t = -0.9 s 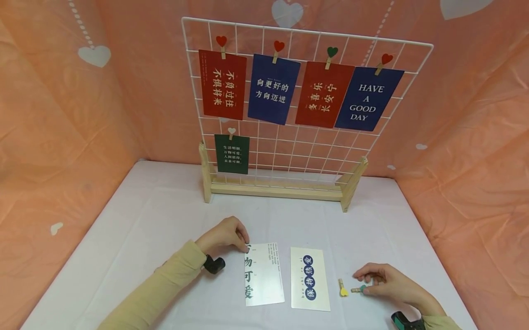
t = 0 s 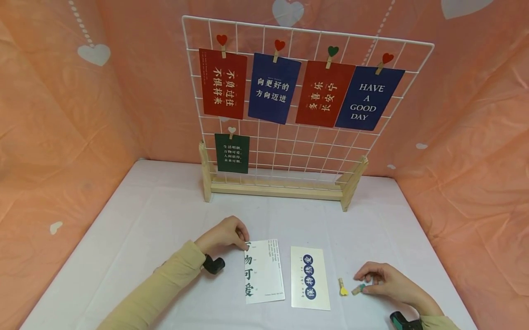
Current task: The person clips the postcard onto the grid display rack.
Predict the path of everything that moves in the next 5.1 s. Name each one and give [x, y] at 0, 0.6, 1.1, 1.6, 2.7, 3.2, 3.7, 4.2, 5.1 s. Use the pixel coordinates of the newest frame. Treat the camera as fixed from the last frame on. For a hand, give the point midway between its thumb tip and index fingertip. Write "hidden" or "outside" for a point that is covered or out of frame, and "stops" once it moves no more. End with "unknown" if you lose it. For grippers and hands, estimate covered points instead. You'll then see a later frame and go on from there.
white postcard with green calligraphy: [264, 270] [263, 266] [263, 261] [264, 253] [263, 237] [259, 231] [264, 221] [267, 217] [272, 204]
teal heart clothespin: [360, 289] [356, 285] [355, 277] [353, 247] [335, 225] [328, 215] [319, 209] [311, 203] [303, 190]
left hand: [244, 246] [241, 242] [242, 240] [242, 234] [245, 215] [247, 206] [250, 197] [251, 193] [256, 181]
right hand: [357, 286] [358, 284] [356, 278] [355, 251] [335, 226] [328, 214] [321, 207] [312, 200] [300, 190]

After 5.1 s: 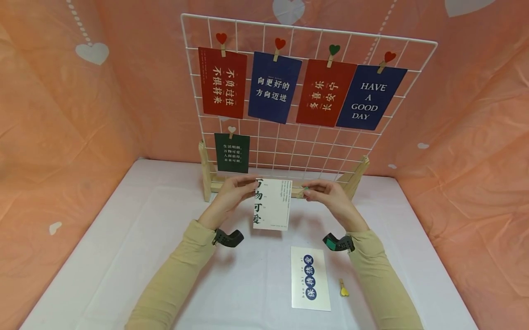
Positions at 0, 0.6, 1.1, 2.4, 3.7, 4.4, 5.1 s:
white postcard with green calligraphy: [272, 204] [274, 193] [276, 184] [279, 170] [282, 160] stops
teal heart clothespin: [303, 190] [301, 180] [299, 171] [298, 152] [293, 140] [291, 139] [288, 137]
left hand: [256, 181] [256, 172] [258, 166] [262, 152] [266, 142] stops
right hand: [301, 190] [298, 181] [297, 172] [297, 149] [293, 136] [291, 134] [287, 134]

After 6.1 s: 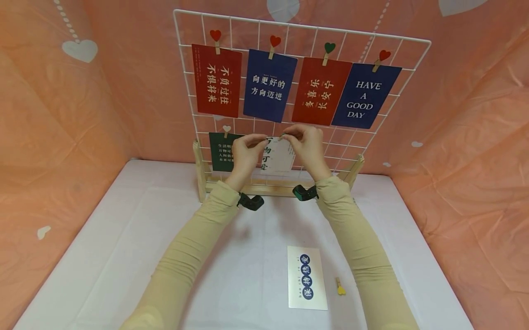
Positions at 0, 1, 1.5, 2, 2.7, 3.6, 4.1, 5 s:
left hand: [264, 138] [263, 139] [261, 140] [260, 142] [258, 146] [265, 168] [267, 182] [277, 212]
right hand: [280, 132] [283, 131] [286, 129] [291, 134] [300, 139] [316, 164] [332, 185] [348, 228]

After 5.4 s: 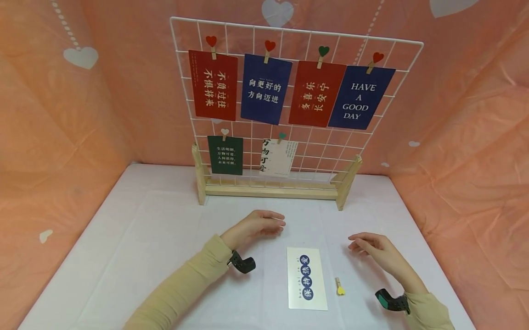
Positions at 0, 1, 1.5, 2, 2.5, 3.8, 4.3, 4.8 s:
left hand: [279, 223] [286, 237] [288, 242] [288, 249] [288, 252] [286, 252] [285, 248] [284, 248]
right hand: [349, 240] [343, 273] [340, 275] [339, 280] [339, 282] [340, 283] [338, 284] [337, 287]

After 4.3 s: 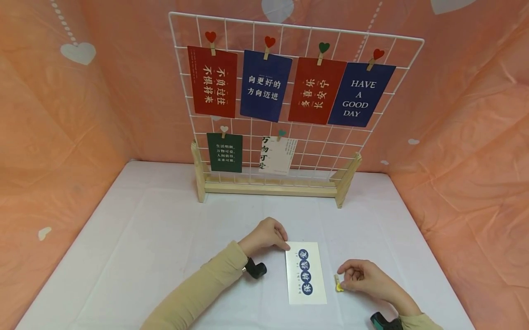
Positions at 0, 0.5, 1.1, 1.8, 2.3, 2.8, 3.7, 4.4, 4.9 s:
white postcard with blue circles: [306, 272] [305, 271] [304, 269] [301, 258] [298, 250] [293, 245] [284, 228] [287, 212] [300, 200]
yellow heart clothespin: [338, 284] [337, 284] [335, 284] [335, 266] [331, 258] [326, 244] [317, 222] [315, 206] [319, 193]
left hand: [285, 246] [283, 245] [283, 243] [280, 236] [279, 229] [276, 223] [271, 206] [272, 190] [282, 178]
right hand: [337, 281] [336, 285] [335, 288] [333, 271] [328, 262] [323, 248] [313, 222] [313, 207] [317, 192]

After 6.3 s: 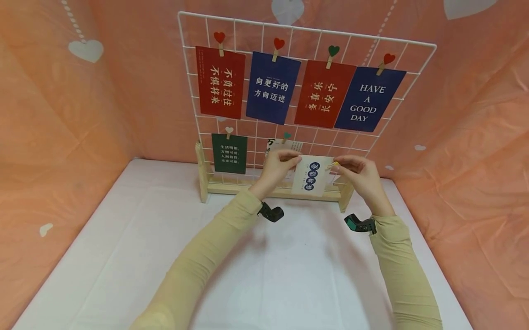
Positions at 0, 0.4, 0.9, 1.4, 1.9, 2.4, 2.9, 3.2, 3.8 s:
white postcard with blue circles: [312, 176] [313, 169] [313, 166] [315, 165] stops
yellow heart clothespin: [333, 165] [335, 159] [337, 152] [336, 148] [334, 145] [331, 144] [330, 143] stops
left hand: [298, 156] [301, 150] [301, 147] [303, 147] [305, 146] stops
right hand: [332, 163] [334, 157] [337, 151] [336, 145] [333, 142] [331, 141] [331, 141] [329, 141] [325, 142]

